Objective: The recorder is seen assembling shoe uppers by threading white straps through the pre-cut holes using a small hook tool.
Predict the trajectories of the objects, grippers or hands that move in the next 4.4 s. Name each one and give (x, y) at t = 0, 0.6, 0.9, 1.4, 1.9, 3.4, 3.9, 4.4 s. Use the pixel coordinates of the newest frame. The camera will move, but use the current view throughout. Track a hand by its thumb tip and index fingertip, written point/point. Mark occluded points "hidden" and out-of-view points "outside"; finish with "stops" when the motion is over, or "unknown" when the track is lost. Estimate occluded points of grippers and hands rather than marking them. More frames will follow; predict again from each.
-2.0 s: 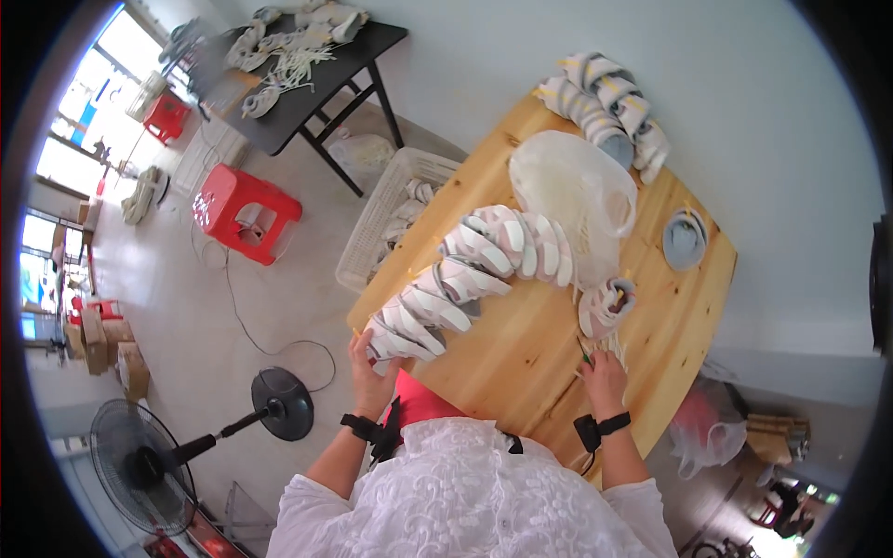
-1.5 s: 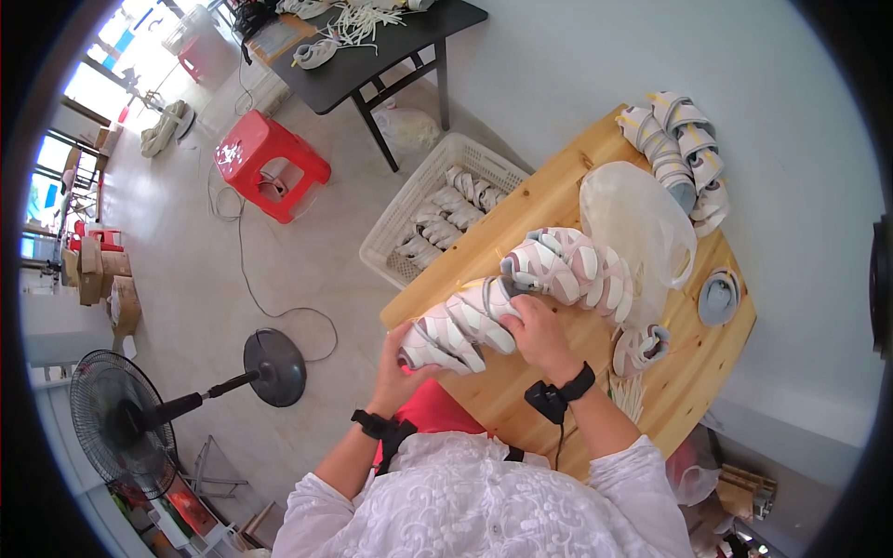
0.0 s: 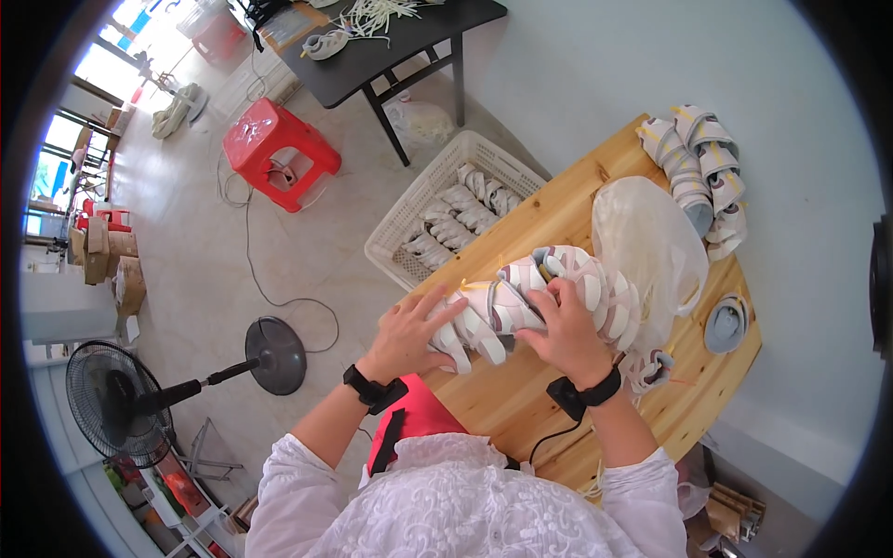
long stack of strapped shoe uppers: (519, 300) (529, 298) (530, 294) (537, 293) (533, 289) (525, 292) (532, 304) (500, 322)
left hand: (450, 367)/(463, 305) (450, 368)/(465, 325) (453, 365)/(466, 322) (458, 362)/(488, 312) (459, 362)/(490, 312) (457, 360)/(493, 315) (456, 359)/(490, 314) (387, 297)/(367, 285)
right hand: (528, 330)/(535, 301) (526, 314)/(540, 313) (523, 322)/(537, 321) (567, 316)/(580, 303) (583, 288)/(609, 265) (541, 303)/(563, 291) (582, 316)/(590, 314) (564, 335)/(574, 329)

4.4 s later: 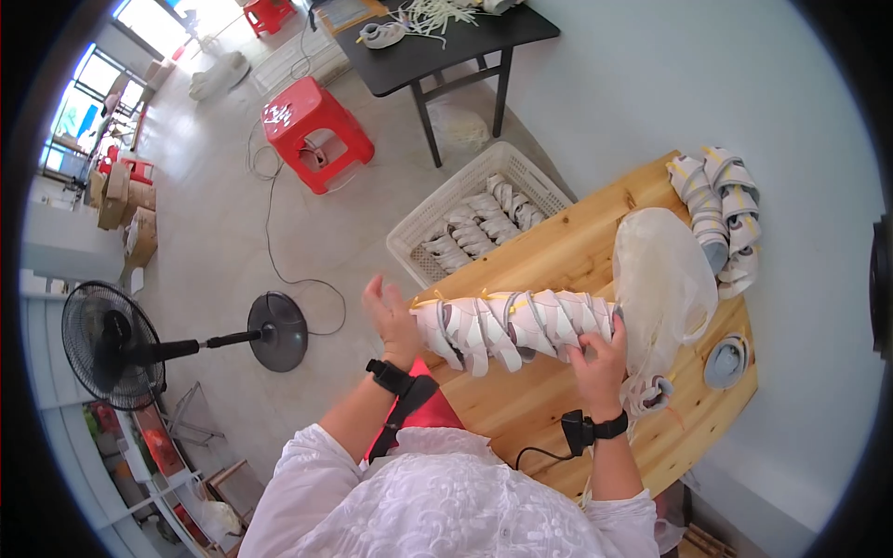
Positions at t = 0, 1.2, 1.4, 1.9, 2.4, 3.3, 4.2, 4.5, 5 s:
long stack of strapped shoe uppers: (513, 326) (420, 281) (422, 258) (354, 166) (395, 214) (440, 275) (438, 276) (447, 286) (440, 271)
left hand: (406, 287)/(389, 272) (355, 265)/(355, 239) (350, 229)/(356, 205) (310, 129)/(324, 126) (376, 189)/(371, 182) (426, 254)/(414, 250) (428, 257)/(419, 249) (437, 266)/(423, 264) (420, 274)/(425, 251)
right hand: (572, 348)/(582, 343) (463, 350)/(477, 354) (451, 333)/(466, 340) (343, 225)/(348, 229) (400, 261)/(408, 267) (445, 307)/(452, 308) (447, 305)/(453, 307) (456, 313)/(463, 314) (426, 278)/(462, 290)

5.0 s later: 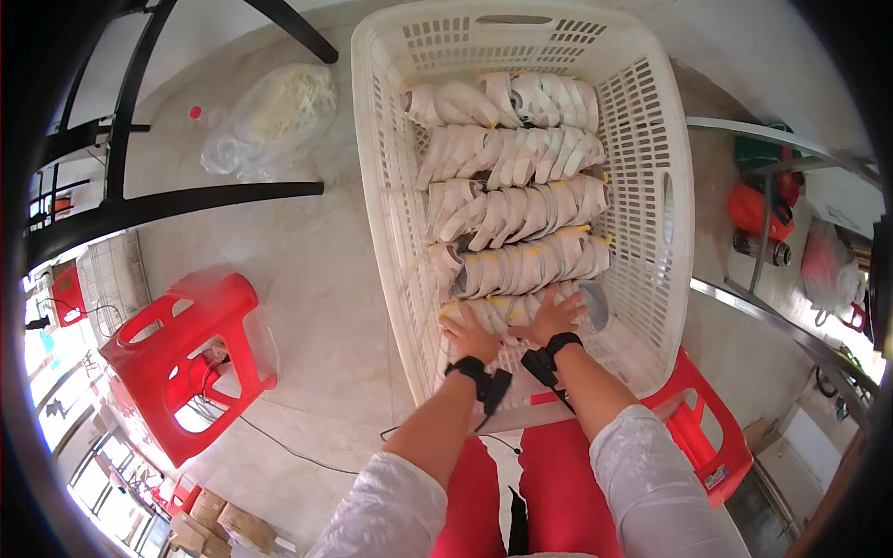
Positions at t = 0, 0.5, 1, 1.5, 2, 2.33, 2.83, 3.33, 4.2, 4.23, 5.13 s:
long stack of strapped shoe uppers: (519, 310) (531, 319) (544, 380) (544, 380) (544, 380) (544, 380) (544, 380) hidden hidden hidden hidden
white plastic basket: (520, 209) (520, 209) (520, 209) (522, 212) (582, 224) (699, 366) (699, 366) (699, 366) (699, 366) (699, 366) hidden
left hand: (493, 332)/(460, 299) (515, 471)/(516, 441) unknown
right hand: (508, 331)/(558, 285) (528, 331)/(543, 335) (590, 489)/(596, 487) (566, 355)/(545, 371) (546, 383)/(534, 394) (616, 480)/(605, 487) (647, 540)/(641, 534) outside (753, 505)/(749, 510) (757, 495)/(755, 498) (757, 389)/(756, 385)

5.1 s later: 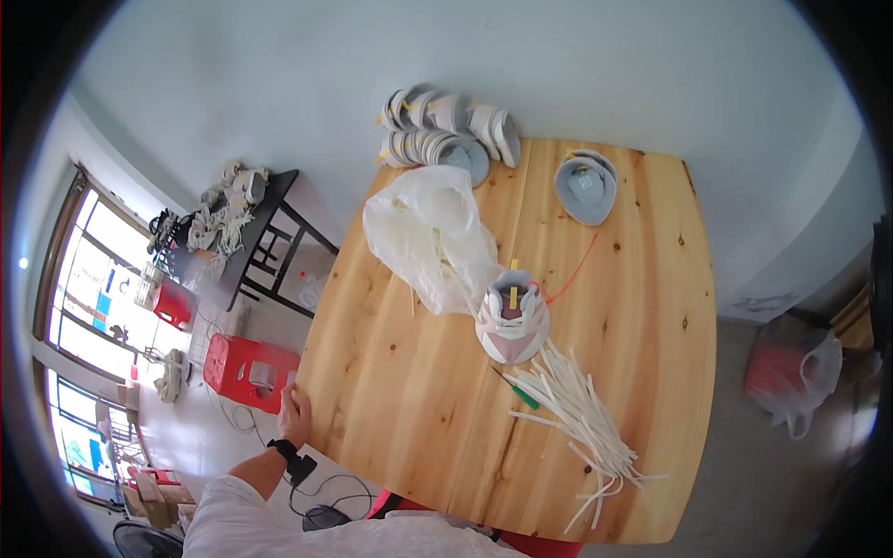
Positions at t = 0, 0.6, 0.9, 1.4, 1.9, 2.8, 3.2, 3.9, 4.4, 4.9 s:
large bunch of nested shoe uppers with yellow tabs: (440, 137) (440, 137) (440, 137) (440, 137) (440, 137) (436, 146) (447, 149) (500, 148) (587, 187) (581, 195)
short stack of nested shoe uppers: hidden hidden hidden hidden hidden (498, 118) (456, 149) (527, 141) (628, 189) (623, 200)
left hand: (304, 398)/(293, 384) (312, 397)/(298, 383) (311, 386)/(298, 369) (235, 278)/(239, 268) (289, 195)/(293, 199) (375, 112)/(384, 130) (395, 121)/(406, 138) (450, 121)/(461, 132) (532, 155)/(540, 173) (536, 189)/(520, 157)
right hand: (628, 513)/(631, 511) (693, 480)/(699, 477) (713, 539)/(719, 537) unknown

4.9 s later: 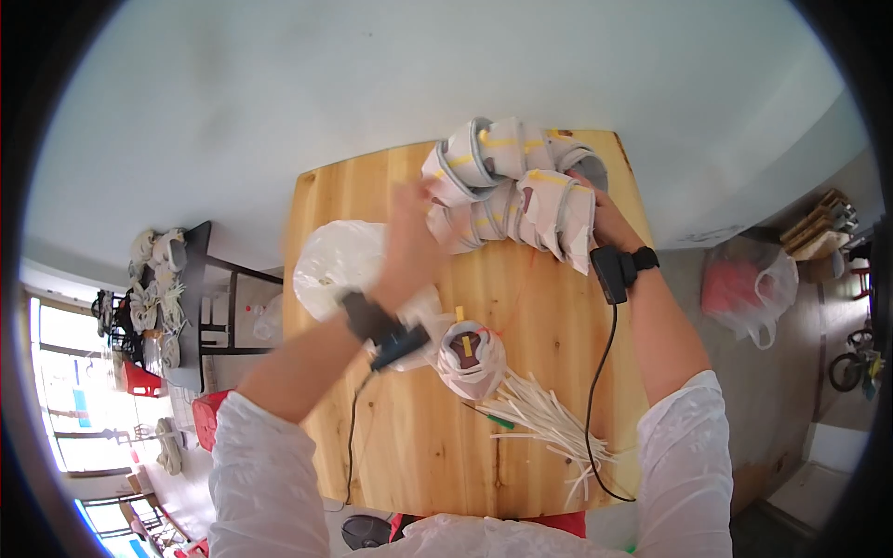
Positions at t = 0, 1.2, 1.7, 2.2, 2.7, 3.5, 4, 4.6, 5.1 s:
large bunch of nested shoe uppers with yellow tabs: (509, 202) (503, 212) (502, 214) (502, 214) (502, 214) (509, 264) (523, 308) (505, 292) (477, 309)
laced shoe upper with red string: (470, 359) (336, 219) (308, 231) (362, 311) stops
short stack of nested shoe uppers: (558, 216) (578, 231) (592, 296) (569, 315) (532, 374) stops
left hand: (464, 230)/(437, 190) (304, 213)/(304, 206) (281, 211)/(291, 199) (346, 282)/(363, 267) (433, 197)/(417, 155) (469, 294)/(481, 225) (466, 345)/(482, 277) (395, 448)/(393, 426) (421, 506)/(417, 497)
right hand: (568, 193)/(559, 173) (594, 205)/(580, 194) (592, 277)/(583, 269) (582, 302)/(572, 285) (565, 341)/(558, 309) (551, 289)/(555, 273) (564, 348)/(567, 331) (549, 318)/(556, 290) (544, 311)/(511, 300)

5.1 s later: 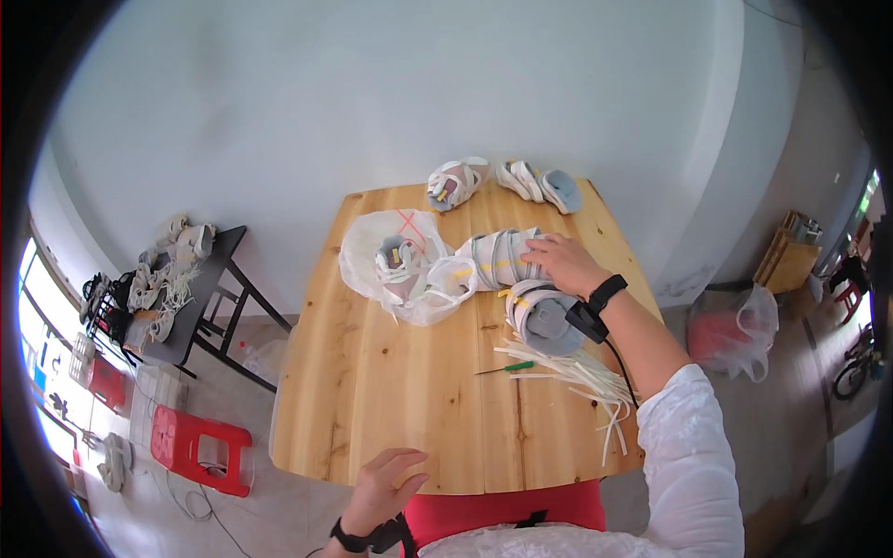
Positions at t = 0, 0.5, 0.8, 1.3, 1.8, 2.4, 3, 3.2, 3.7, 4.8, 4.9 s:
large bunch of nested shoe uppers with yellow tabs: (495, 259) (518, 262) stops
pink and white shoe upper with grey lining: (561, 191) (558, 187) (559, 192) (559, 198) (590, 181) (589, 272) (599, 287) stops
unlaced pink and white shoe upper: hidden hidden hidden hidden hidden hidden (552, 328) (553, 318) (569, 314) (490, 479) (493, 472)
left hand: (425, 478)/(423, 459) (443, 469)/(442, 461) (446, 473)/(445, 463) (445, 470)/(445, 461) (446, 469)/(446, 461) (445, 461)/(442, 458) (442, 453)/(438, 451) (444, 451)/(440, 448) (447, 457)/(443, 453) (503, 503)/(486, 457) (502, 493)/(483, 452)
right hand: (547, 268)/(522, 256) (543, 208)/(542, 209) (564, 211)/(561, 210) (573, 194)/(572, 181) (614, 188)/(616, 182) (593, 287)/(593, 268) (577, 367)/(576, 352) (540, 373)/(539, 359) (586, 342)/(583, 323) (528, 485)/(518, 467) (532, 480)/(524, 462)

